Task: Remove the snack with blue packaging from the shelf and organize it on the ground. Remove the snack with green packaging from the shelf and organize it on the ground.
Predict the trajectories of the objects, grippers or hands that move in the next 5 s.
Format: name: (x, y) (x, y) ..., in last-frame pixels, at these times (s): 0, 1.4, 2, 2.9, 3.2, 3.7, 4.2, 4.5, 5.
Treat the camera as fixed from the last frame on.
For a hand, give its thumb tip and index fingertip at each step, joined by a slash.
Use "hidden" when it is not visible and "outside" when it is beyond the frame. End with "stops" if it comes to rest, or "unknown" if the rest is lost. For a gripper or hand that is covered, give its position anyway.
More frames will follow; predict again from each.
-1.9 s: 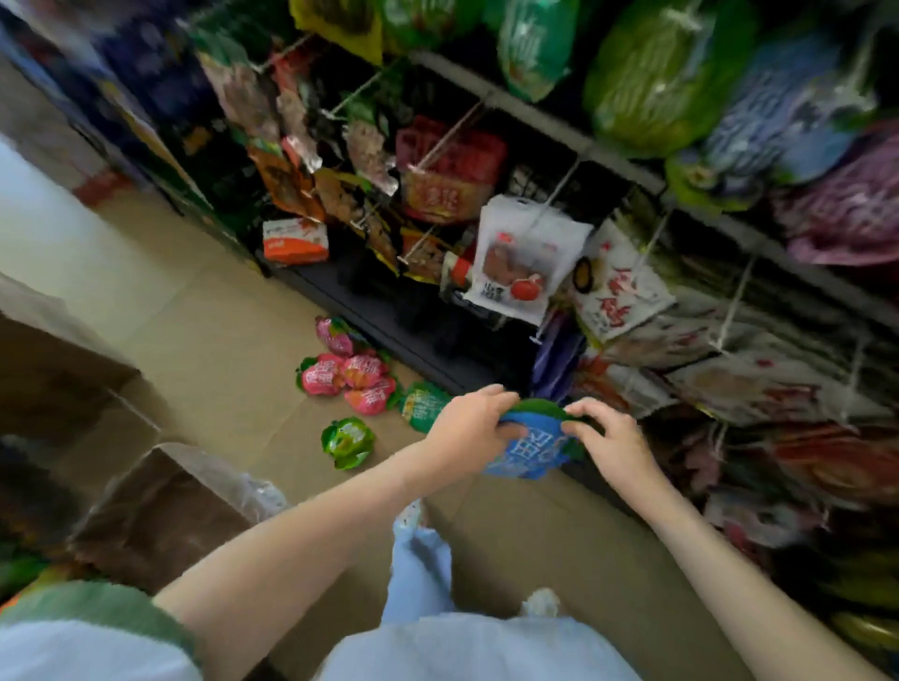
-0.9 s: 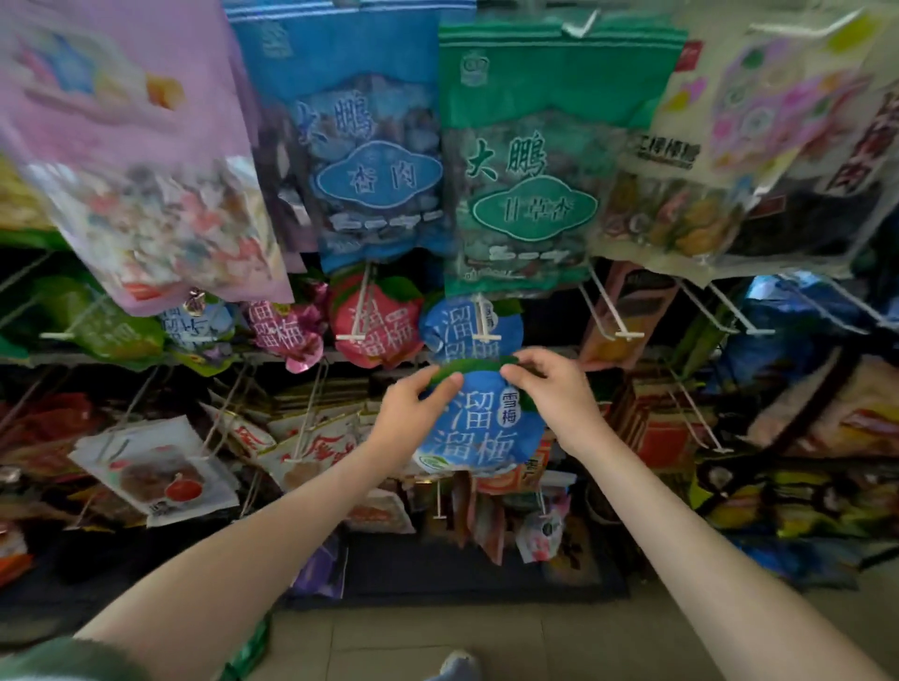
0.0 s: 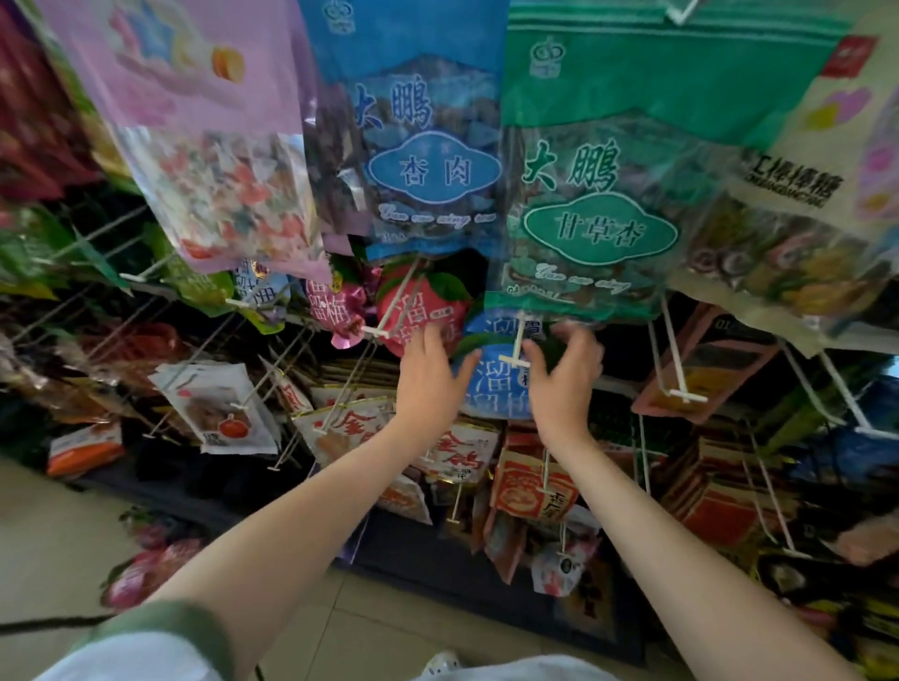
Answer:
blue plum snack pouch: (497, 376) hidden hidden hidden hidden hidden (479, 374) stops
lime green plum snack pouch: (151, 650) (151, 650) (151, 650) (116, 627) (20, 565) outside (107, 458) (89, 438) outside
teal green plum snack pouch: (265, 577) (265, 577) (265, 577) (189, 583) (54, 555) (6, 482) (142, 427) (159, 424) (32, 367)
left hand: (476, 350)/(449, 336) outside/(24, 643) (146, 678)/(142, 658) (108, 625)/(106, 636) outside/(5, 573) outside/(6, 466) (69, 439)/(94, 422) (37, 417)/(57, 408) outside
right hand: (530, 338)/(546, 333) (175, 583)/(173, 544) (237, 578)/(249, 560) (195, 579)/(191, 577) (61, 551)/(52, 550) outside (114, 413)/(101, 421) (139, 407)/(134, 418) (2, 327)/outside

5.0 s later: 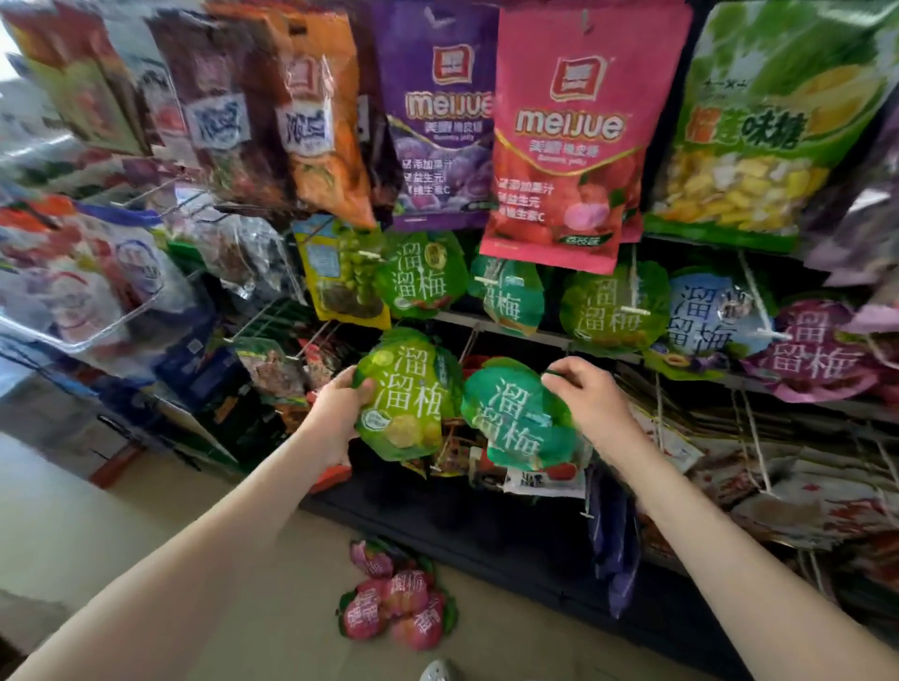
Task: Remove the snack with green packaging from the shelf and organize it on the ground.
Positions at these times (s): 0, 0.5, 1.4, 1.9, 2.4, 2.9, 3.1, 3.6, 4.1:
lime green plum snack pouch: (406, 395) (381, 356) (407, 330) (431, 361) (523, 386) (609, 381) (614, 361) (635, 335) (639, 306)
teal green plum snack pouch: (517, 414) (478, 360) (492, 300) (501, 300) stops
left hand: (374, 381)/(373, 366) (354, 342)/(355, 330) (375, 323)/(378, 312) (399, 354)/(408, 341) (498, 376)/(504, 364) (574, 386)/(567, 382) (584, 373)/(540, 354) (610, 374)/(608, 304) (606, 347)/(612, 283)
right hand: (542, 376)/(542, 379) (488, 322)/(487, 316) (502, 255)/(505, 256) (481, 306)/(485, 312) (582, 361)/(574, 363) (661, 357)/(660, 353) (644, 323)/(645, 318) (629, 313)/(630, 306) (629, 284)/(623, 281)

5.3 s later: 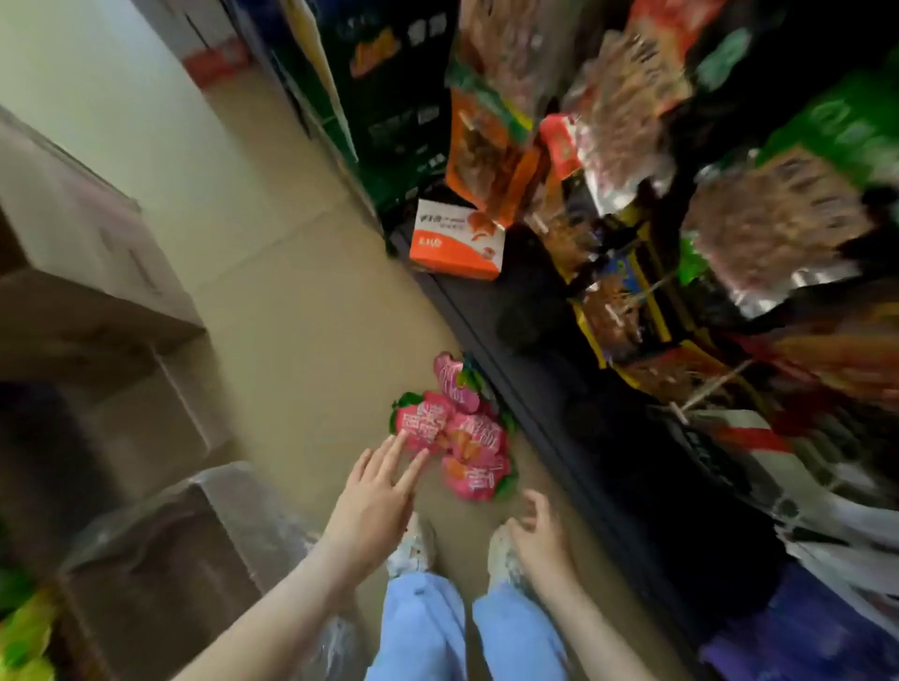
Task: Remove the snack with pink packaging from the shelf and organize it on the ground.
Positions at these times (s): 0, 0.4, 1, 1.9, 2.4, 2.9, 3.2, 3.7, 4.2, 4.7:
pink peach-shaped snack pouch: (421, 423) (421, 423) (403, 421) hidden hidden hidden hidden hidden hidden hidden
pink peach-shaped snack pouch: (475, 438) (475, 438) (454, 437) outside hidden hidden hidden hidden hidden hidden
left hand: (408, 496)/(422, 453) (414, 457)/(414, 431) (395, 441)/(369, 418) unknown
right hand: (511, 527)/(517, 499) (476, 448)/(503, 444) (462, 445)/(491, 422) unknown

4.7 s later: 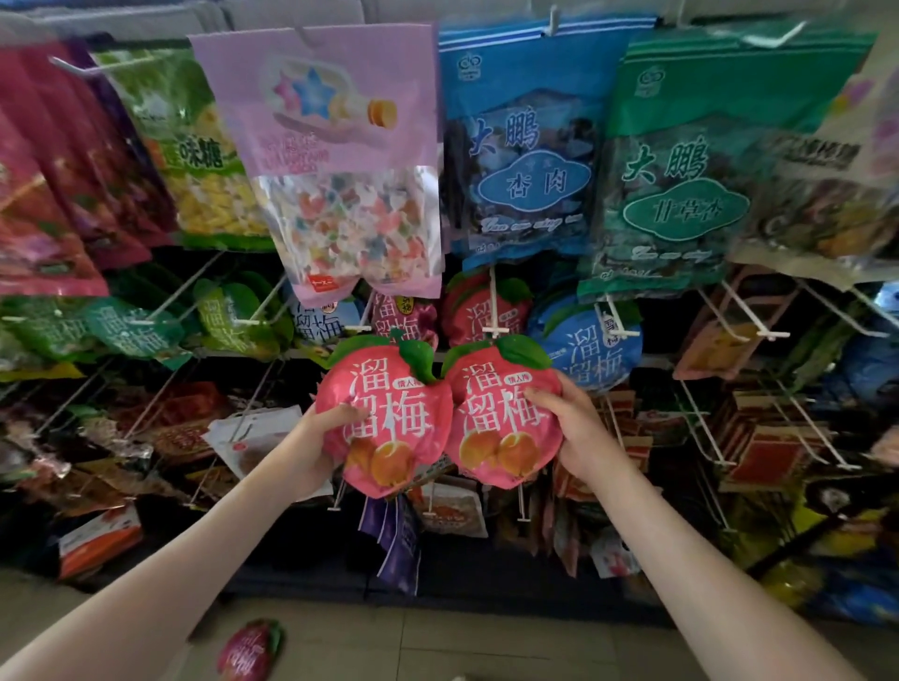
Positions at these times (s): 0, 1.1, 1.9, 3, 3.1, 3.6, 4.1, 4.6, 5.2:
pink peach-shaped snack pouch: (384, 416) (394, 407) (457, 421) (487, 424) (482, 413) (489, 394) (494, 367) (503, 355) (503, 355)
pink peach-shaped snack pouch: (503, 410) (492, 370) (486, 328) (486, 328) (486, 328) (486, 328) (486, 328) (486, 328) hidden
left hand: (375, 422)/(382, 395) (384, 406)/(381, 381) (446, 430)/(449, 401) (472, 361)/(475, 367) (472, 345)/(474, 349) (473, 322)/(468, 348) (479, 397)/(478, 335) (371, 501)/(358, 460) outside/(87, 664)
right hand: (519, 393)/(520, 375) (509, 360)/(513, 350) (500, 377)/(484, 369) (492, 353)/(493, 374) (497, 342)/(491, 358) (502, 317)/(509, 342) (510, 397)/(515, 336) (384, 493)/(377, 449) (185, 610)/(180, 588)

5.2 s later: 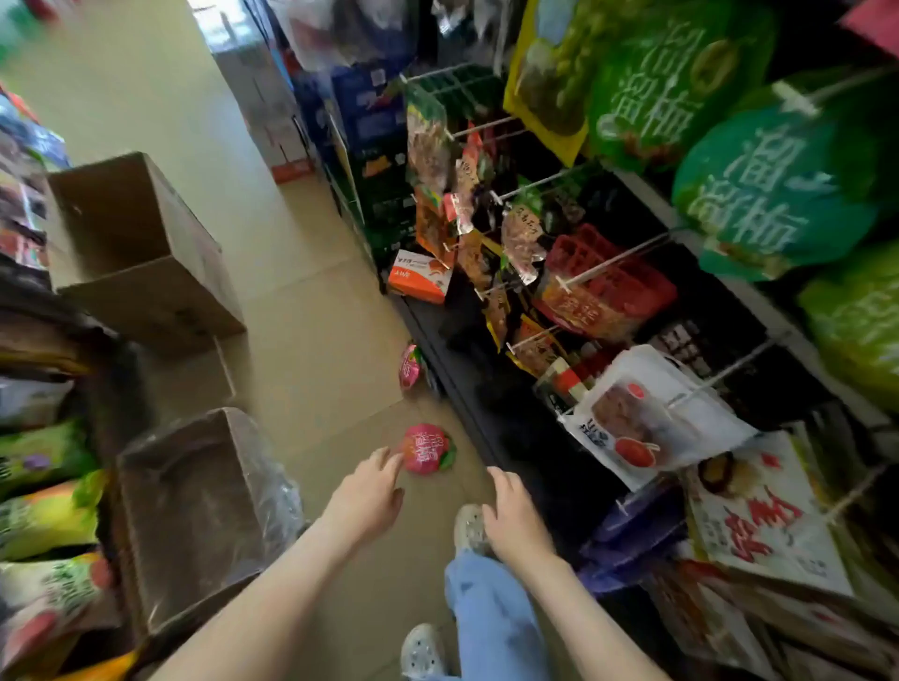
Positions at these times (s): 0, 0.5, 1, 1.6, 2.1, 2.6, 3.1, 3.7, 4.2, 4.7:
pink peach-shaped snack pouch: (426, 448) (426, 448) (418, 442) (414, 430) outside outside outside outside outside outside
left hand: (400, 486)/(402, 448) (389, 450)/(390, 431) (409, 450)/(402, 430) (417, 391)/(414, 385) outside unknown
right hand: (488, 503)/(490, 466) (440, 442)/(450, 430) (443, 438)/(441, 435) (442, 407)/(432, 398) outside unknown

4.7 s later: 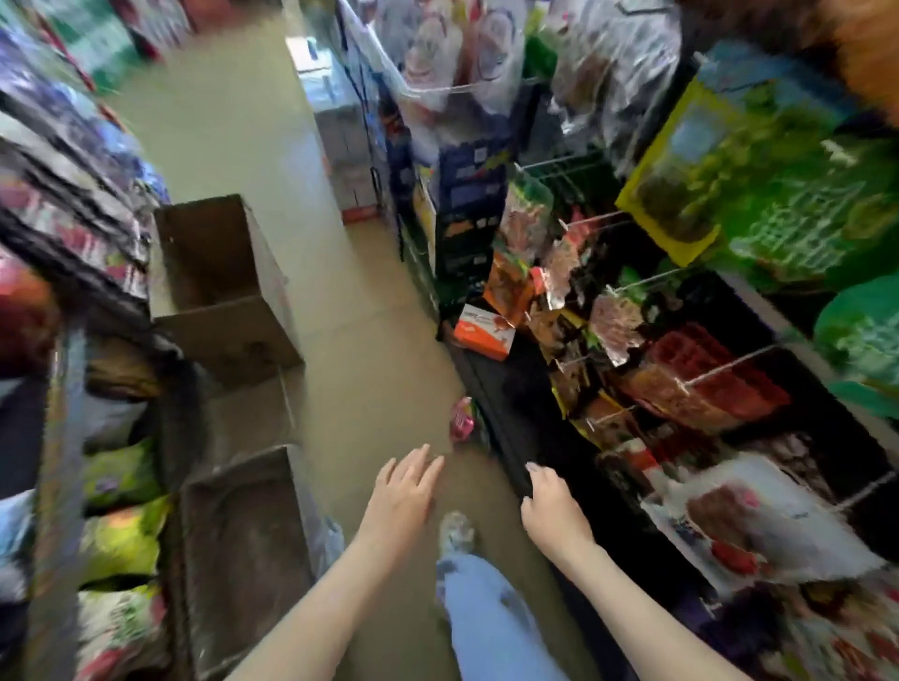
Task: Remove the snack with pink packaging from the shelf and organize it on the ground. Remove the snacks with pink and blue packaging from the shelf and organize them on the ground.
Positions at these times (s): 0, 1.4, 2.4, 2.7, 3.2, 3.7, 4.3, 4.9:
shiny magenta plum snack pouch: (464, 420) (419, 397) outside outside outside outside outside outside
left hand: (420, 546)/(436, 482) (403, 392)/(392, 387) outside unknown
right hand: (530, 492)/(529, 459) (426, 410)/(427, 401) outside unknown

